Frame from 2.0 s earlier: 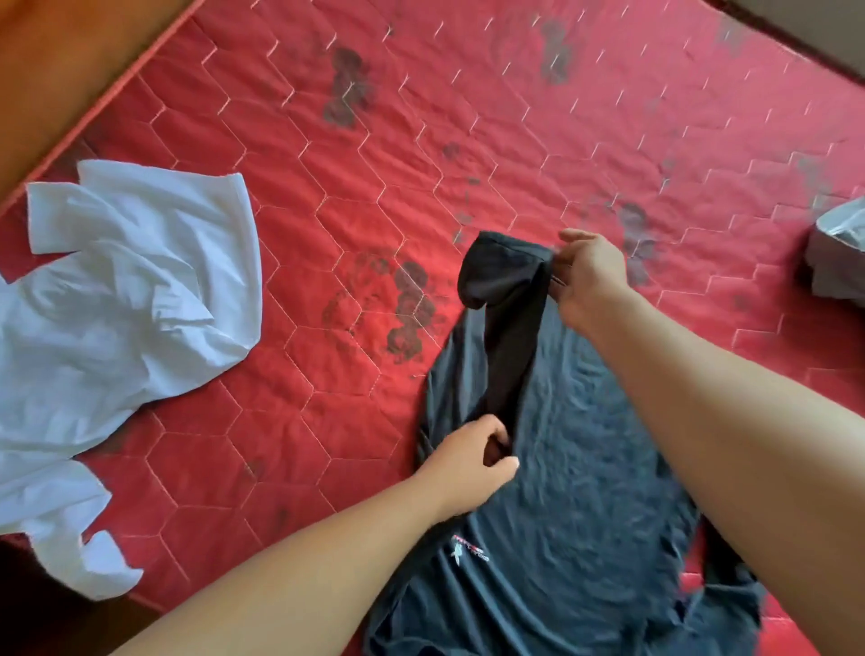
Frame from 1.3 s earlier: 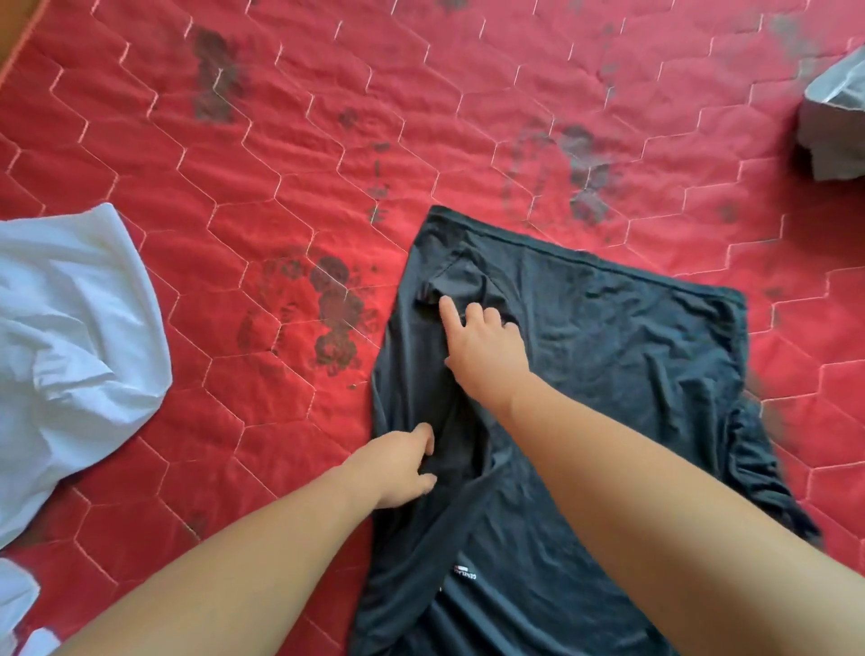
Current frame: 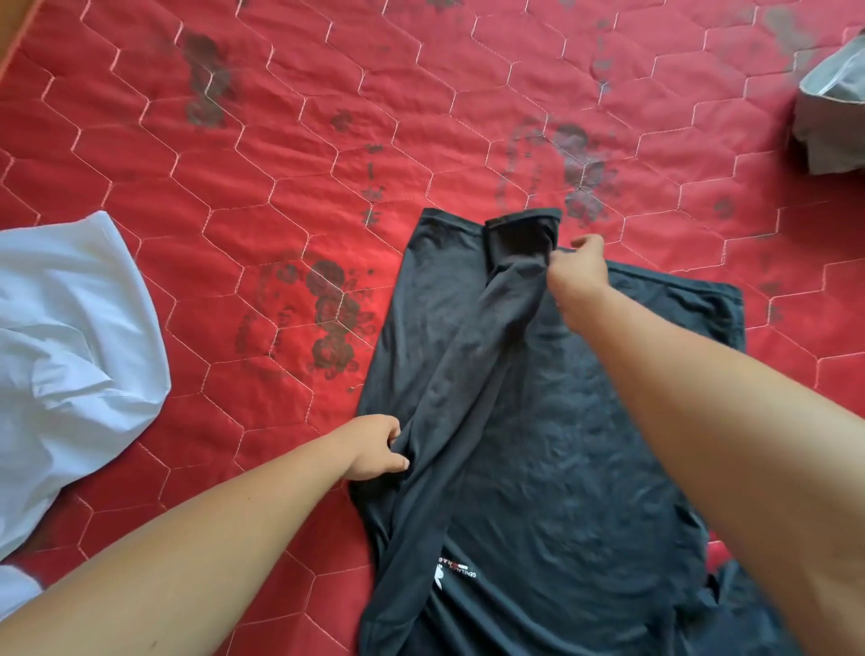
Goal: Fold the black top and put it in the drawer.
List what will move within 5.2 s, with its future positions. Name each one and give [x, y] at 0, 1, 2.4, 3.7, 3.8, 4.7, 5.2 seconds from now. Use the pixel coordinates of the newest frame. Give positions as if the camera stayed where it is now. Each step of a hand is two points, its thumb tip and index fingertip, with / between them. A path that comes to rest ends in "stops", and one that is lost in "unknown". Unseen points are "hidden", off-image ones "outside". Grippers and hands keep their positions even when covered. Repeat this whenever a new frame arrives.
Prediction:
black long-sleeved top: [547, 453] [550, 486] [606, 474] [550, 467] [556, 470] [526, 446] [532, 468]
left hand: [406, 462]/[392, 450] [353, 495]/[352, 475] [841, 503]/[804, 485] [618, 497]/[608, 485] [626, 498]/[611, 494] [580, 493]/[562, 460] [476, 377]/[478, 370]
right hand: [559, 260]/[563, 249] [390, 578]/[384, 571] [805, 545]/[788, 512] [641, 529]/[651, 550] [608, 558]/[623, 572] [617, 440]/[625, 427] [527, 375]/[496, 359]

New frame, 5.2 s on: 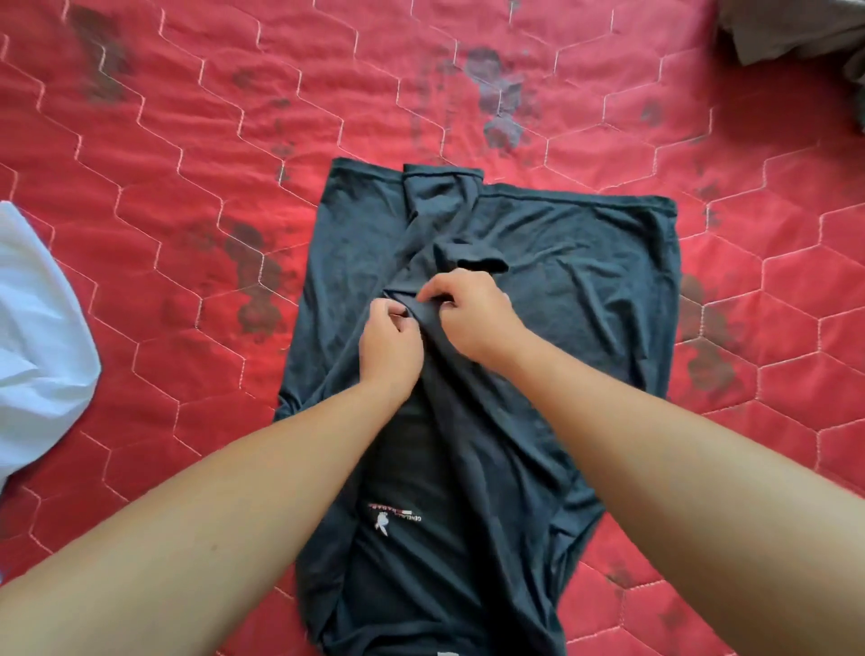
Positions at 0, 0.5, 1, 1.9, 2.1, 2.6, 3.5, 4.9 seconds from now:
black long-sleeved top: [466, 406] [462, 397] [464, 388] [461, 417] [465, 417] [464, 434] [470, 341] [467, 469]
left hand: [403, 323]/[405, 315] [414, 268]/[410, 250] [418, 260]/[436, 211] [380, 491]/[384, 459] [377, 529]/[378, 491] [310, 579]/[331, 562] [296, 318]/[298, 295] [351, 428]/[357, 425]
right hand: [448, 310]/[419, 300] [447, 207]/[449, 191] [467, 266]/[464, 265] [545, 497]/[566, 456] [611, 510]/[628, 482] [600, 588]/[583, 571] [625, 355]/[641, 336] [552, 411]/[558, 413]

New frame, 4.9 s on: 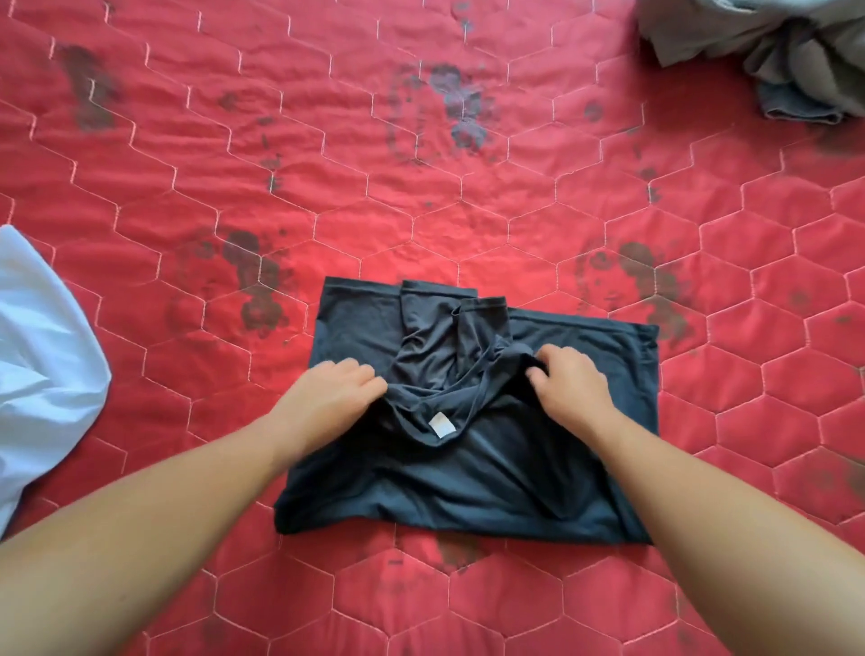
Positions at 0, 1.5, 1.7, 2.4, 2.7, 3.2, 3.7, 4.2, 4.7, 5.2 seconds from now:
black long-sleeved top: [466, 426] [473, 411] [469, 404] [429, 406] [484, 402] [563, 423] [568, 427] [530, 435] [475, 333] [475, 333]
left hand: [358, 402]/[363, 398] [308, 469]/[303, 464] [327, 470]/[301, 441] [340, 468]/[328, 438] [425, 473]/[415, 431] [685, 530]/[649, 483] [515, 423]/[489, 373] [456, 407]/[455, 357] [436, 338]/[424, 289] [433, 361]/[423, 312]
right hand: [536, 368]/[541, 370] [632, 510]/[643, 500] [533, 489]/[532, 439] [316, 362]/[345, 342] [399, 346]/[390, 332] [657, 395]/[642, 371] [634, 395]/[644, 349] [523, 325]/[515, 308] [474, 336]/[483, 285] [496, 345]/[510, 293]

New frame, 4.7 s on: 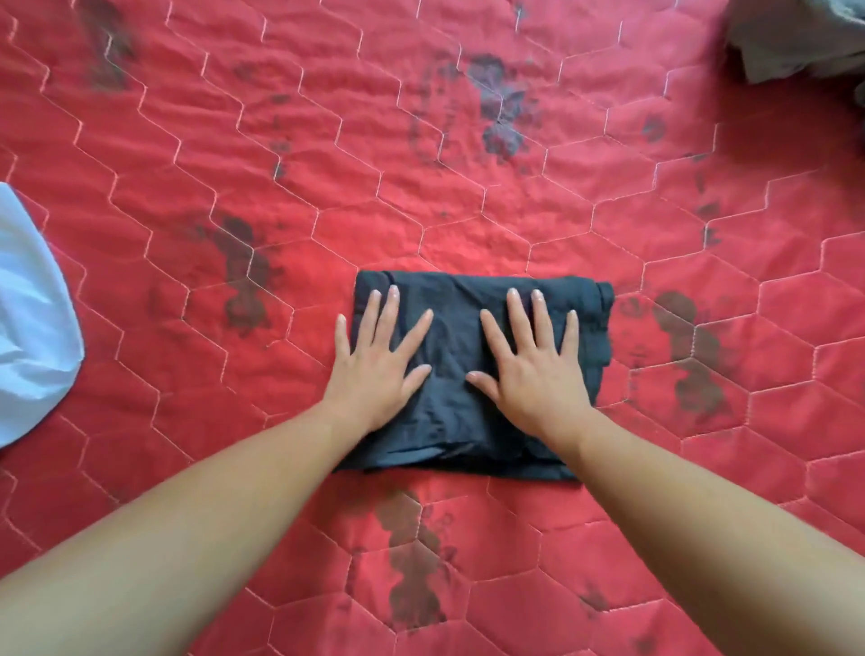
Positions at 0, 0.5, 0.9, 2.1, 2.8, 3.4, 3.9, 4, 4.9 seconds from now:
black long-sleeved top: [466, 372] [466, 372] [466, 372] [468, 315] hidden hidden hidden hidden hidden
left hand: [427, 367]/[422, 311] [419, 393]/[418, 335] [398, 441]/[387, 378] [333, 250]/[364, 190] unknown
right hand: [470, 374]/[490, 315] [493, 386]/[520, 328] [510, 435]/[529, 375] [687, 233]/[803, 4] unknown

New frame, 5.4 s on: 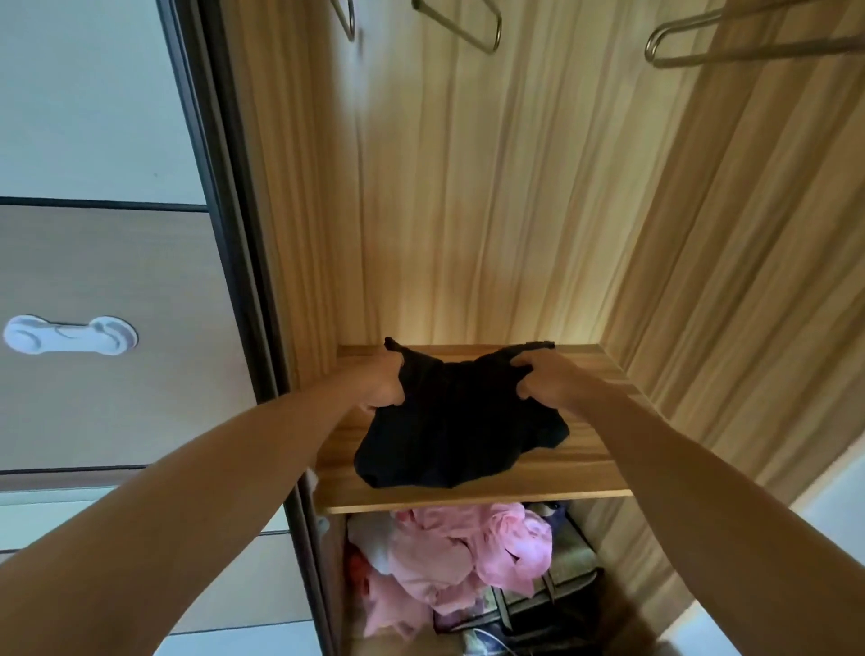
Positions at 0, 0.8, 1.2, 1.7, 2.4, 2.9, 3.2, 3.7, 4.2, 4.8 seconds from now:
black long-sleeved top: [457, 415] [420, 384] [404, 357] [400, 369] stops
left hand: [397, 402]/[402, 376] [368, 379]/[364, 354] [358, 354]/[353, 335] [377, 362]/[366, 347] [376, 366]/[368, 351] [378, 365]/[367, 355] [389, 373]/[371, 358] [390, 384]/[373, 365] [399, 412]/[381, 398] [347, 566]/[334, 544]
right hand: [525, 396]/[513, 363] [463, 362]/[456, 346] [439, 349]/[435, 331] [407, 360]/[410, 343] [403, 364]/[412, 348] [404, 365]/[413, 349] [402, 374]/[405, 357] [405, 385]/[409, 365] [424, 414]/[422, 398] [448, 491]/[450, 473]

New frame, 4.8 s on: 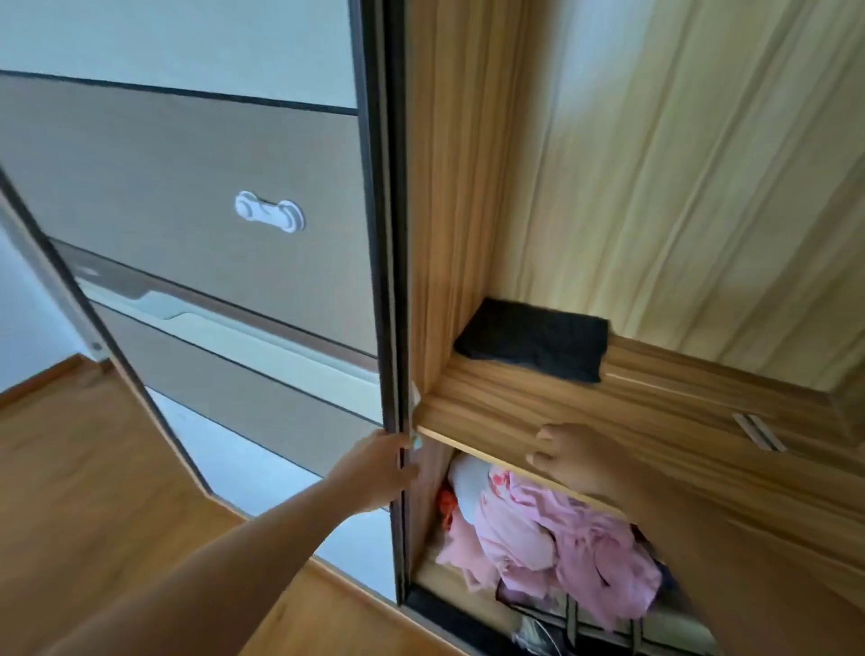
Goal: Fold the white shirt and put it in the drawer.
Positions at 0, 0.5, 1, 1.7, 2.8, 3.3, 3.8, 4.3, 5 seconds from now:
left hand: [416, 466]/[415, 447] [16, 606]/[14, 577] outside unknown
right hand: [529, 454]/[541, 441] [242, 508]/[272, 473] outside unknown

